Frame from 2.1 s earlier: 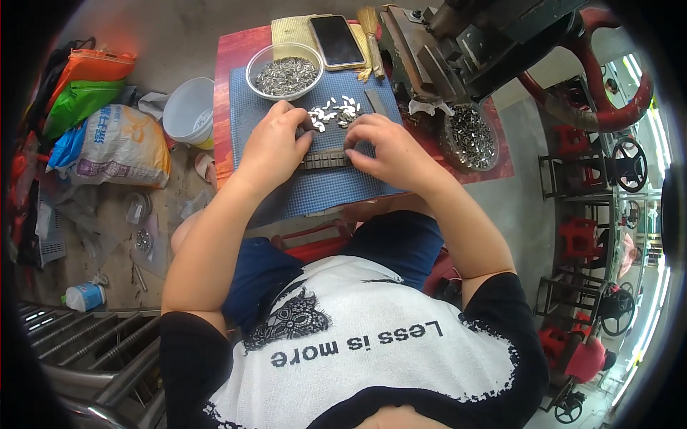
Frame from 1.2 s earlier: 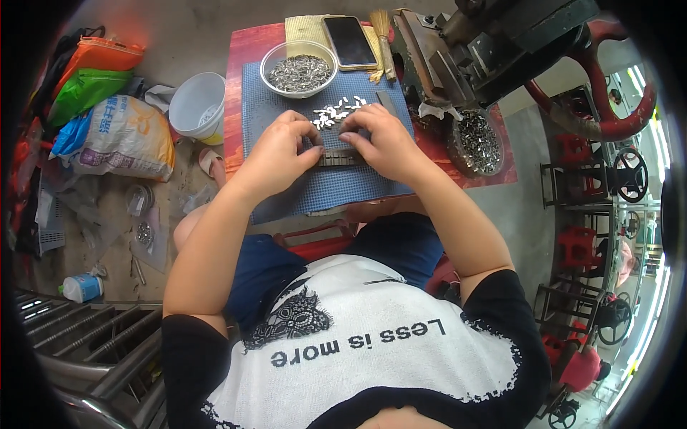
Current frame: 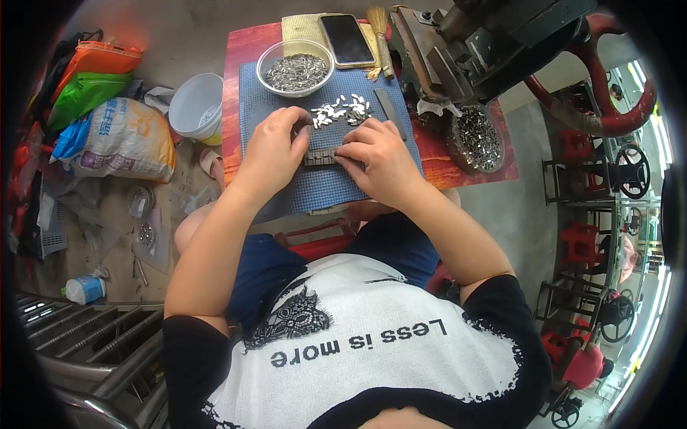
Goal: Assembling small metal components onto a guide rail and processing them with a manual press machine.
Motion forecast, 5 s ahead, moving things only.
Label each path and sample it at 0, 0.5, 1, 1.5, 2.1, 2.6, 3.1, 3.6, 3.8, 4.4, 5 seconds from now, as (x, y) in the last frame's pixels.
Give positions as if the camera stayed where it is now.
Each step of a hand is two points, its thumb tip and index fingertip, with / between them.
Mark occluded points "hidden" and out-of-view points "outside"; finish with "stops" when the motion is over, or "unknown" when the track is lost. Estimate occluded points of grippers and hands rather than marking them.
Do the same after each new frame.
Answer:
bunch of small silver metal pieces: hidden hidden hidden hidden (300, 61) (296, 60) (294, 57) (292, 56) (295, 58) (300, 72) (307, 150)
left hand: (308, 129)/(306, 122) (317, 149)/(315, 142) (315, 143)/(316, 133) (294, 88)/(293, 67) (301, 74)/(301, 66) (297, 74)/(299, 65) (299, 70)/(303, 58) (299, 66)/(294, 63) (298, 67)/(288, 63) (282, 87)/(274, 76) (316, 165)/(301, 153)
right hand: (342, 161)/(341, 153) (329, 122)/(332, 114) (356, 122)/(362, 119) (340, 67)/(345, 61) (305, 59)/(313, 59) (301, 62)/(305, 61) (293, 58)/(302, 62) (296, 53)/(299, 57) (297, 58)/(299, 60) (301, 79)/(305, 80) (309, 152)/(317, 143)

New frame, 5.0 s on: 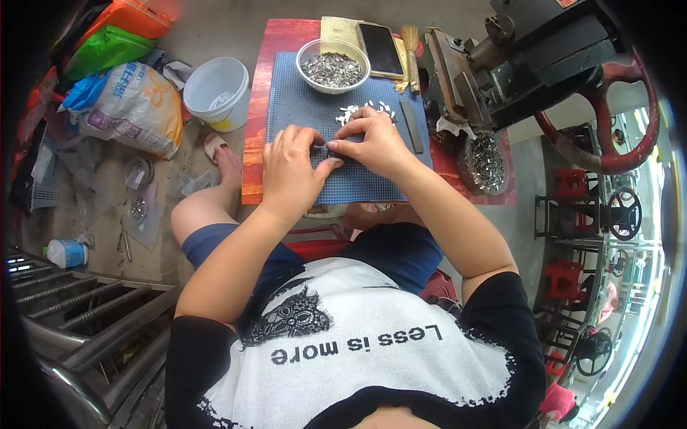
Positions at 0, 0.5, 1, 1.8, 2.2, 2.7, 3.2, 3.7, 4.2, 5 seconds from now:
slotted metal guide rail: (337, 154) (341, 154) (349, 154) (358, 155) (360, 158) (360, 157) (359, 156) (358, 156) (355, 162) (465, 98)
flat grey metal strip: (411, 127) (411, 127) (411, 127) (411, 127) (411, 127) (411, 127) (411, 127) (384, 133) (360, 156) (478, 96)
bunch of small silver metal pieces: (327, 146) (343, 149) (353, 150) (381, 153) (382, 103) hidden hidden hidden hidden hidden
right hand: (329, 148)/(337, 142) (346, 149)/(351, 143) (357, 152)/(360, 144) (382, 157)/(384, 149) (379, 104)/(382, 104) (341, 151)/(346, 144) (388, 80)/(392, 81) (390, 145)/(393, 131) (369, 169)/(368, 152) (475, 102)/(482, 99)

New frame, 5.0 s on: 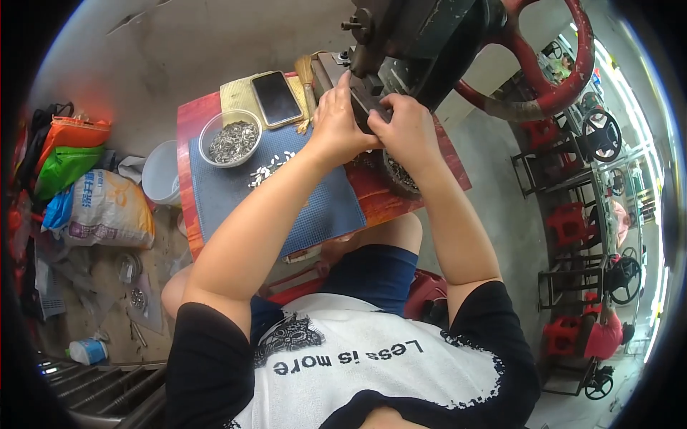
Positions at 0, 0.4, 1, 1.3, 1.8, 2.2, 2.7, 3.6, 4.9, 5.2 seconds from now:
slotted metal guide rail: (365, 110) (368, 110) (366, 108) (363, 92) (358, 92) (366, 109) (429, 150) (282, 209) (274, 215) (274, 215)
flat grey metal strip: (365, 107) (368, 107) (367, 105) (363, 90) (357, 90) (365, 107) (427, 142) (315, 159) stops
left hand: (381, 141)/(342, 73) (382, 140)/(341, 75) (383, 137)/(331, 69) (377, 118)/(325, 53) (374, 112)/(323, 51) (387, 139)/(331, 71) (423, 179)/(425, 92) (258, 165)/(249, 155) (263, 184)/(262, 179) (264, 189)/(264, 182)
right hand: (373, 111)/(384, 103) (386, 95)/(387, 103) (520, 90)/(553, 104) (562, 65)/(578, 67) (533, 88)/(548, 90) (528, 93)/(545, 96) (430, 134)/(419, 138) (294, 219)/(292, 198) (306, 211)/(304, 203) (311, 176)/(311, 169)

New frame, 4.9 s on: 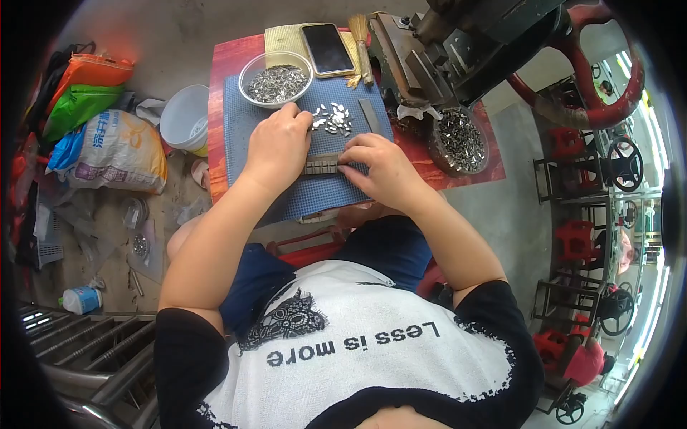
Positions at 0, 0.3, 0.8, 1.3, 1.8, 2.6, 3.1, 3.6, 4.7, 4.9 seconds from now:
left hand: (304, 133)/(303, 127) (304, 138)/(305, 131) (331, 131)/(331, 123) (286, 155)/(282, 150) (284, 168)/(282, 161) (284, 140)/(282, 141) (301, 139)/(298, 133) (299, 165)/(294, 156) (299, 133)/(299, 130) (295, 131)/(293, 126)
right hand: (347, 168)/(346, 160) (356, 133)/(356, 126) (343, 165)/(341, 155) (346, 133)/(347, 126) (327, 167)/(327, 158) (316, 135)/(314, 127) (325, 148)/(324, 139) (331, 154)/(332, 149) (326, 160)/(325, 150) (322, 166)/(321, 158)

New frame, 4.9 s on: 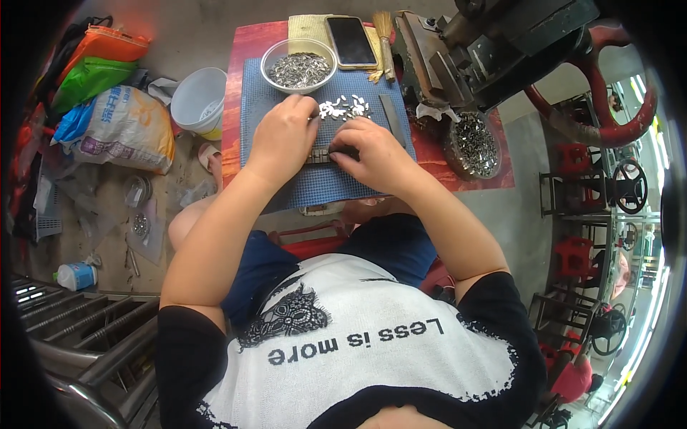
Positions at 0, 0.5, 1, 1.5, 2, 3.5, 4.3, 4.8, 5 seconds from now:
slotted metal guide rail: (324, 156) (324, 156) (324, 156) (324, 156) (324, 156) (324, 156) (324, 156) (324, 156) (340, 153)
left hand: (314, 120)/(313, 114) (312, 138)/(310, 134) (305, 136)/(303, 130) (294, 127)/(291, 123) (295, 129)/(288, 129) (296, 135)/(292, 128) (298, 137)/(295, 132) (306, 132)/(302, 125) (317, 157)/(310, 142)
right hand: (338, 157)/(337, 149) (343, 119)/(342, 113) (351, 130)/(351, 122) (342, 142)/(343, 132) (336, 152)/(334, 141) (329, 151)/(332, 140) (346, 124)/(351, 117) (344, 162)/(347, 152) (348, 215)/(355, 208)

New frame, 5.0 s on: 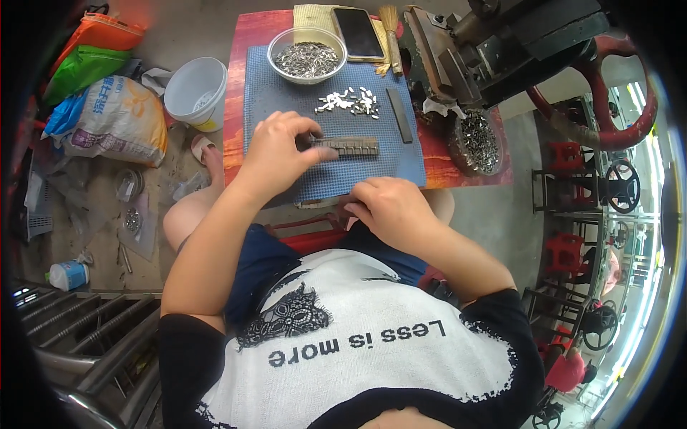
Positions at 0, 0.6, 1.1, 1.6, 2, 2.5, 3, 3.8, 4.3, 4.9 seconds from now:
slotted metal guide rail: (347, 146) (342, 146) (338, 150) (338, 150) (338, 150) (338, 150) (338, 150) (338, 150) (332, 147) (324, 145)
bunch of small silver metal pieces: hidden hidden hidden hidden (310, 55) (307, 51) (308, 46) (313, 51) (316, 135) (310, 140)
left hand: (321, 149)/(313, 135) (322, 159)/(314, 143) (288, 75)/(283, 53) (312, 70)/(310, 60) (310, 65)/(310, 57) (309, 60)/(310, 51) (315, 55)/(309, 49) (313, 62)/(302, 51) (319, 157)/(303, 144) (319, 155)/(302, 143)
right hand: (353, 209)/(360, 202) (361, 128)/(375, 126) (372, 135)/(384, 138) (335, 36)/(341, 37) (316, 53)/(319, 53) (312, 52)/(318, 52) (314, 43)/(313, 46) (315, 49)/(319, 52) (320, 137)/(325, 130) (315, 142)/(320, 132)

